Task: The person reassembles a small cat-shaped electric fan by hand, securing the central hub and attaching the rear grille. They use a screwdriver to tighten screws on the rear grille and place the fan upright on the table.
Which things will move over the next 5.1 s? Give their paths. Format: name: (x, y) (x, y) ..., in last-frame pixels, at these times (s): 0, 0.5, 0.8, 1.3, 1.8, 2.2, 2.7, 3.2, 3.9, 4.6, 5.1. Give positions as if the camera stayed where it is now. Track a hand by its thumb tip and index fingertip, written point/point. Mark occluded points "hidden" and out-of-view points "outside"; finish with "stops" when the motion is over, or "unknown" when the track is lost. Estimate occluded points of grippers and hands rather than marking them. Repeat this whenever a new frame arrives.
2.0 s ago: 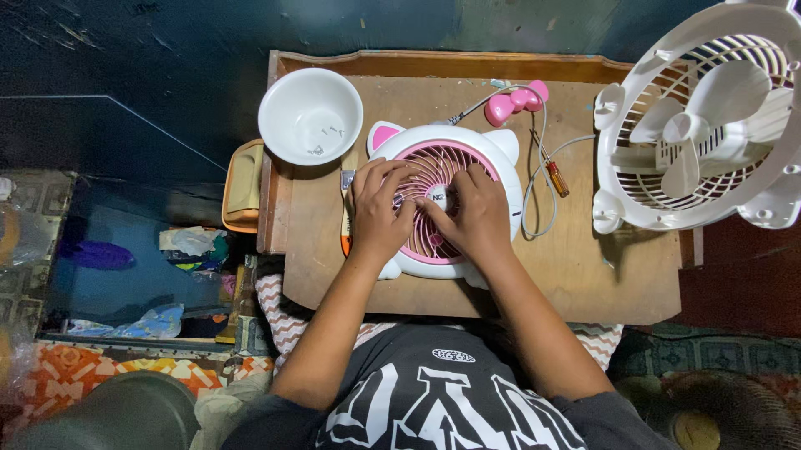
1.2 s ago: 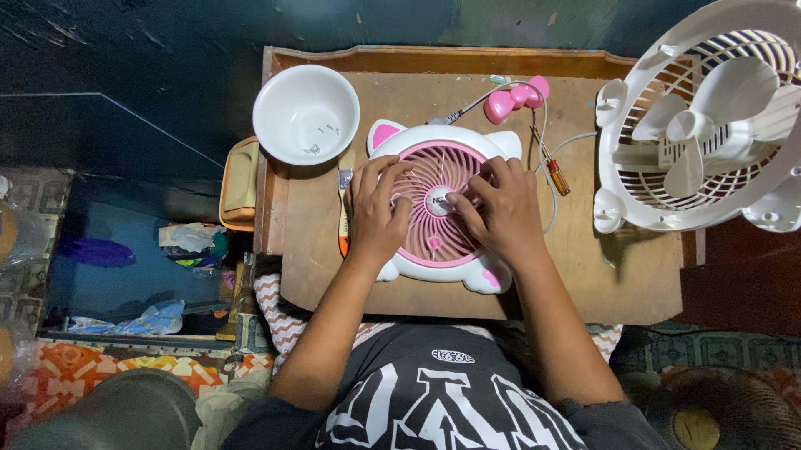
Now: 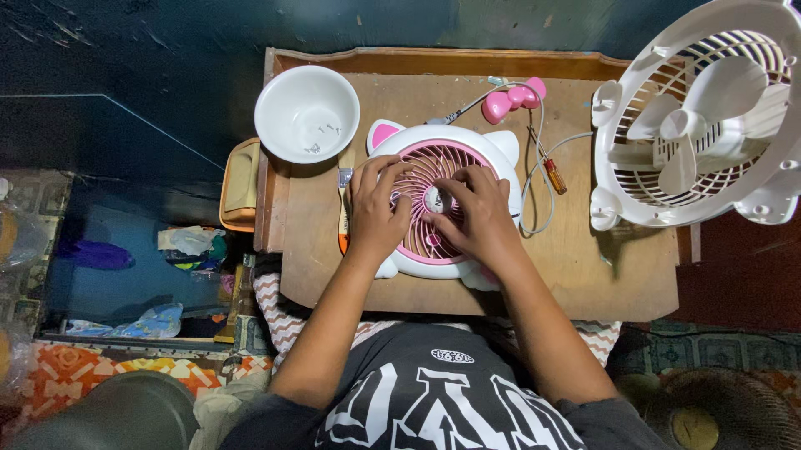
right hand: (429, 221)/(440, 185) (440, 218)/(430, 191) (441, 212)/(450, 168) (447, 216)/(460, 189) (426, 213)/(450, 192) (440, 218)/(437, 187) (454, 204)/(461, 172) (444, 213)/(460, 196) (436, 215)/(447, 190) (457, 208)/(475, 204) (434, 218)/(446, 189)

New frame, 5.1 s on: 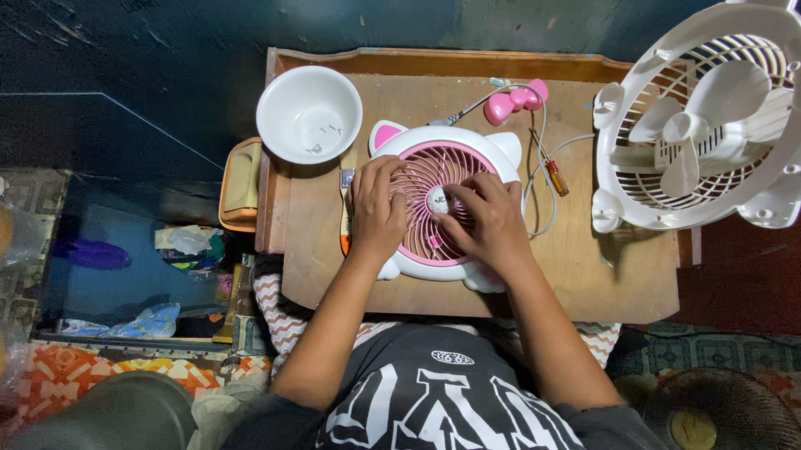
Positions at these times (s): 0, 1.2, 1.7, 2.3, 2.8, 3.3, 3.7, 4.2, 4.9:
right hand: (436, 219)/(449, 190) (461, 210)/(479, 206) (450, 211)/(468, 197) (439, 214)/(452, 187) (439, 214)/(450, 188) (459, 198)/(465, 171) (468, 200)/(477, 207) (455, 208)/(478, 206) (433, 212)/(449, 186)

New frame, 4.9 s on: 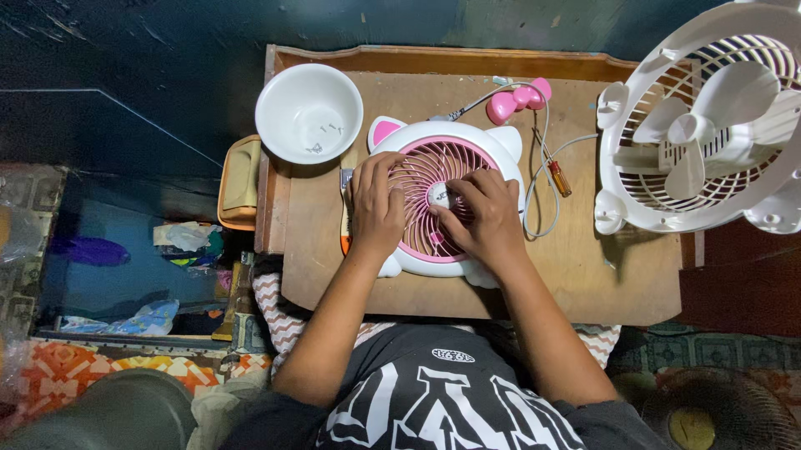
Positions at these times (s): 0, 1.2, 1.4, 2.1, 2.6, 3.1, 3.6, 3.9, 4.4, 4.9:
right hand: (434, 212)/(450, 185) (471, 202)/(487, 211) (469, 206)/(486, 211) (441, 214)/(445, 187) (437, 212)/(448, 188) (474, 193)/(488, 195) (470, 207)/(488, 208) (457, 216)/(472, 193) (438, 214)/(448, 188) (438, 215)/(447, 187)

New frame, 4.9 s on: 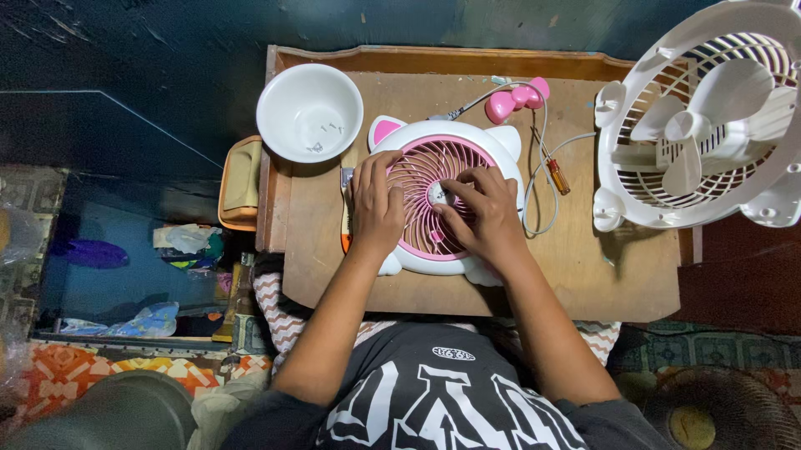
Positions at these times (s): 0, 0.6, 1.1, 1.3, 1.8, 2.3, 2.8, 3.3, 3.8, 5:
white and pink cat-shaped fan front with grille: (441, 194) (442, 195) (442, 195) (442, 195) (442, 196) (438, 194) (446, 189) (453, 170) (449, 163) (449, 155)
left hand: (396, 184)/(399, 155) (397, 187)/(400, 157) (396, 186)/(400, 157) (397, 184)/(399, 155) (396, 184)/(393, 152) (391, 177)/(379, 151) (348, 163)/(345, 137) (358, 151)/(356, 123) (361, 146)/(349, 112) (355, 147)/(345, 112)
right hand: (437, 212)/(446, 184) (467, 208)/(484, 208) (456, 220)/(480, 213) (453, 221)/(480, 215) (493, 181)/(510, 179) (494, 179)/(517, 168) (527, 168)/(550, 144) (540, 158)/(570, 123) (436, 190)/(433, 144) (478, 225)/(485, 224)

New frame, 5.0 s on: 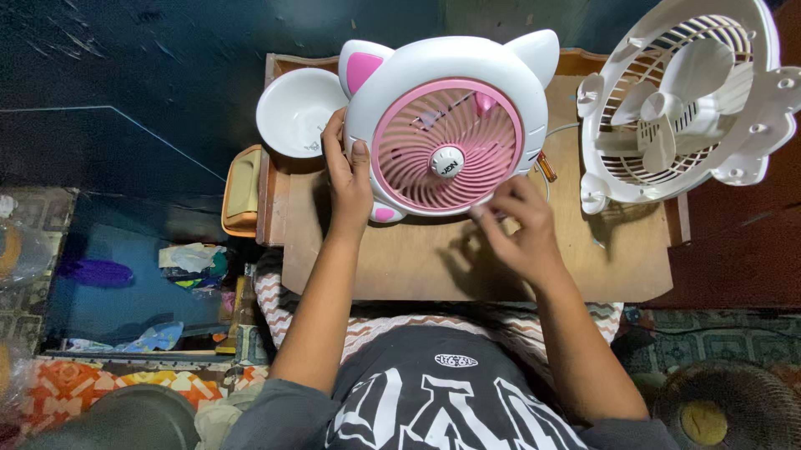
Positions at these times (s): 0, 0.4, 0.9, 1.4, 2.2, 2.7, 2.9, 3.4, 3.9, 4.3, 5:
white and pink cat-shaped fan front with grille: (447, 146) (446, 143) (438, 171) (438, 172) (440, 170) (437, 155) (436, 151) stops
left hand: (358, 140)/(348, 109) (358, 136)/(348, 107) (378, 162)/(354, 133) (376, 166)/(359, 137) (377, 164)/(359, 135) (352, 160)/(340, 123) stops
right hand: (478, 210)/(484, 210) (515, 173)/(548, 130) (497, 181)/(518, 158) (439, 188)/(443, 158) (433, 183)/(442, 155) (470, 162)/(475, 122) (479, 171)/(485, 135) (452, 229)/(480, 235) (485, 190)/(496, 185) (436, 188)/(438, 153) (431, 180)/(446, 154)

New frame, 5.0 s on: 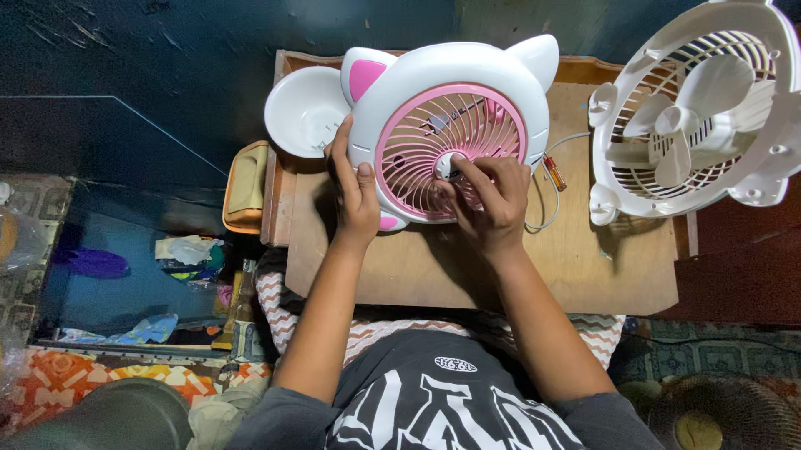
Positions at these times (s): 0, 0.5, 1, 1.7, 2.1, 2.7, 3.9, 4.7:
white and pink cat-shaped fan front with grille: (451, 151) (450, 152) (450, 154) (450, 155) (449, 155) (449, 155) (459, 186) (459, 200)
left hand: (363, 162)/(349, 122) (363, 161)/(349, 124) (362, 163)/(349, 125) (364, 163)/(350, 124) (363, 164)/(349, 125) (363, 164)/(349, 126) (401, 178)/(380, 144) (402, 192)/(386, 165)
right hand: (441, 184)/(457, 159) (468, 163)/(483, 121) (446, 242)/(469, 248) (475, 211)/(501, 218) (485, 205)/(511, 220) (487, 210)/(511, 222) (526, 182)/(544, 167) (526, 179)/(538, 174)

